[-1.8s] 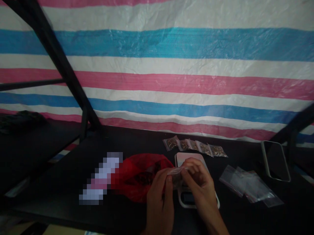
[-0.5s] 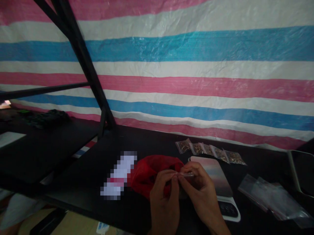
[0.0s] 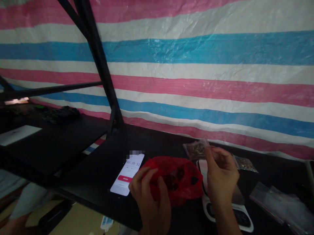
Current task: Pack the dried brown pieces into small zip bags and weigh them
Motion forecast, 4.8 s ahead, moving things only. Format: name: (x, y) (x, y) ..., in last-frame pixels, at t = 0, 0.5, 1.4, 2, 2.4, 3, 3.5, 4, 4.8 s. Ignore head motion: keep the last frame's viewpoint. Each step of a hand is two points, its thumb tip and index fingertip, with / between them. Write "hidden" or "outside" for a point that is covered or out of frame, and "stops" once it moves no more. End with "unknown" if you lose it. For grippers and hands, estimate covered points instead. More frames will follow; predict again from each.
small zip bag of brown pieces: (197, 149) (187, 149) stops
red plastic bag: (173, 180) (174, 184) (169, 171) (169, 171) (169, 171) (169, 171) (169, 171) (169, 171) (173, 174)
small clear zip bag: hidden hidden (264, 197) (265, 187) (190, 198) (161, 199) (147, 200) (166, 196) (154, 176)
small clear plastic scoop cup: (180, 173) (180, 173) (180, 173) (180, 173) (180, 173) (180, 173) (180, 173) (181, 163) (182, 165)
left hand: (157, 179)/(156, 170) (155, 175)/(155, 165) (176, 198)/(173, 202) (192, 204)/(199, 208) (193, 202)/(189, 186) (160, 194)/(160, 178) (148, 192)/(147, 180) (171, 190)/(165, 181) (157, 166)/(156, 166)
right hand: (205, 148)/(210, 149) (186, 170)/(181, 165) (271, 193)/(268, 190) (267, 188)/(263, 183) (204, 214)/(193, 211) (172, 205)/(166, 188) (174, 167)/(167, 166) (182, 163)/(178, 159) (182, 167)/(179, 162)

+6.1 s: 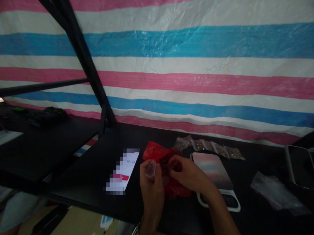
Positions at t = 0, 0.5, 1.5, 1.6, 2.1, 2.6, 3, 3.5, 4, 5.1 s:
red plastic bag: (164, 168) (162, 170) (162, 170) (162, 170) (157, 171) (157, 169) (157, 162) (161, 163) stops
small clear zip bag: (151, 171) (159, 170) (138, 175) (133, 178) (139, 187) (144, 195) (144, 191) (142, 184) hidden (152, 178)
small clear plastic scoop cup: (168, 167) (169, 161) (174, 161) (173, 163) (164, 164) (165, 167) (164, 170) hidden hidden (156, 167)
left hand: (159, 162)/(154, 163) (162, 165)/(158, 161) (143, 166)/(141, 164) (133, 168)/(136, 170) unknown
right hand: (171, 171)/(168, 169) (173, 162)/(171, 158) (179, 165)/(171, 161) (177, 167)/(170, 162) (168, 162)/(164, 156) (172, 171)/(166, 167) (167, 173)/(162, 169) (164, 176)/(159, 174) (165, 176)/(161, 172) (163, 173)/(161, 167)

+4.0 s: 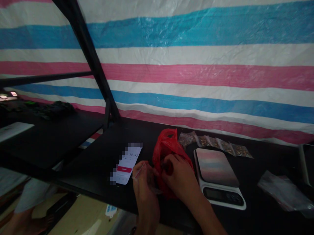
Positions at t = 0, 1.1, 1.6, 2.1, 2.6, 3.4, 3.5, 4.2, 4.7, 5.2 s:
red plastic bag: (168, 157) (166, 157) (166, 157) (166, 157) (165, 169) (164, 175) (165, 175) (156, 178) stops
small clear zip bag: hidden (154, 171) (151, 169) (150, 170) (141, 169) (140, 170) (140, 170) (150, 169) stops
small clear plastic scoop cup: hidden (159, 160) (152, 162) (166, 163) (160, 165) (160, 171) (160, 171) (153, 162) (160, 155) (168, 166)
right hand: (167, 170)/(163, 166) (165, 166)/(164, 161) (160, 168)/(154, 168) (171, 163)/(167, 160) (167, 165)/(163, 161) (164, 174)/(162, 172) (164, 172)/(162, 170) (159, 170)/(154, 166) (165, 163)/(161, 160) (171, 168)/(167, 164)

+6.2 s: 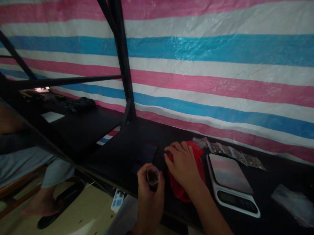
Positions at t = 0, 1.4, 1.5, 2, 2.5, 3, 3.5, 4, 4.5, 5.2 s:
red plastic bag: (186, 171) (180, 177) (181, 175) (183, 178) (183, 176) (183, 173) (183, 169) (184, 176) (185, 170) (185, 170)
small clear zip bag: (153, 178) (162, 189) (164, 190) (167, 188) (166, 188) (166, 187) (160, 187) (160, 181) (167, 180) (165, 179)
small clear plastic scoop cup: hidden (178, 158) (187, 159) hidden hidden hidden hidden hidden hidden (184, 162)
left hand: (159, 172)/(152, 167) (165, 183)/(163, 175) (166, 183)/(164, 176) (168, 183)/(167, 175) (167, 182)/(166, 174) (167, 182)/(166, 174) (160, 181)/(160, 174) (161, 177)/(159, 168) (172, 179)/(166, 167) (171, 172)/(164, 171)
right hand: (167, 153)/(165, 151) (187, 156)/(176, 156) (193, 158)/(180, 157) (172, 155)/(171, 153) (176, 157)/(175, 157) (185, 163)/(181, 162) (155, 158)/(159, 155) (163, 156)/(163, 155) (172, 181)/(166, 176) (189, 160)/(187, 159)

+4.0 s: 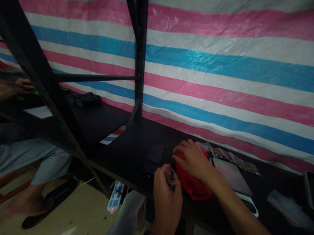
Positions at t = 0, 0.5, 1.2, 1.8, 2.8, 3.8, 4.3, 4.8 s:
red plastic bag: (194, 175) (193, 170) (193, 170) (191, 167) (196, 165) (196, 167) (199, 168) (196, 165)
small clear zip bag: (172, 178) (178, 178) (175, 177) (173, 177) (178, 173) (177, 167) (182, 169) (183, 169)
left hand: (172, 175)/(170, 166) (182, 177)/(177, 166) (180, 171)/(173, 169) (179, 171)/(177, 169) (184, 170)/(183, 167) (185, 168)/(180, 162) (190, 169)/(187, 164) (190, 165)/(185, 165)
right hand: (173, 155)/(173, 155) (186, 177)/(180, 173) (196, 162)/(194, 160) (193, 162)/(191, 159) (192, 169)/(190, 165) (193, 168)/(191, 165) (196, 165)/(193, 165) (198, 166)/(195, 162)

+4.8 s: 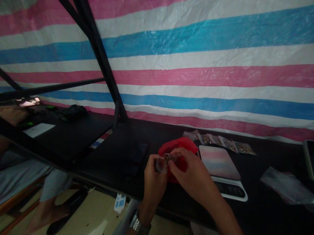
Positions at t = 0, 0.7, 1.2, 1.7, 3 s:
small clear zip bag: (160, 165) (151, 165) (150, 166) (147, 163) (166, 162)
small clear plastic scoop cup: (169, 158) (173, 154) (172, 154) (173, 151) (173, 154)
left hand: (167, 160)/(163, 161) (158, 163)/(153, 159) (159, 167)/(152, 160) (158, 163)/(150, 159) (173, 158)/(168, 155)
right hand: (171, 161)/(169, 157) (175, 157)/(172, 152) (176, 156)/(171, 152) (172, 154)/(170, 147) (174, 159)/(171, 156)

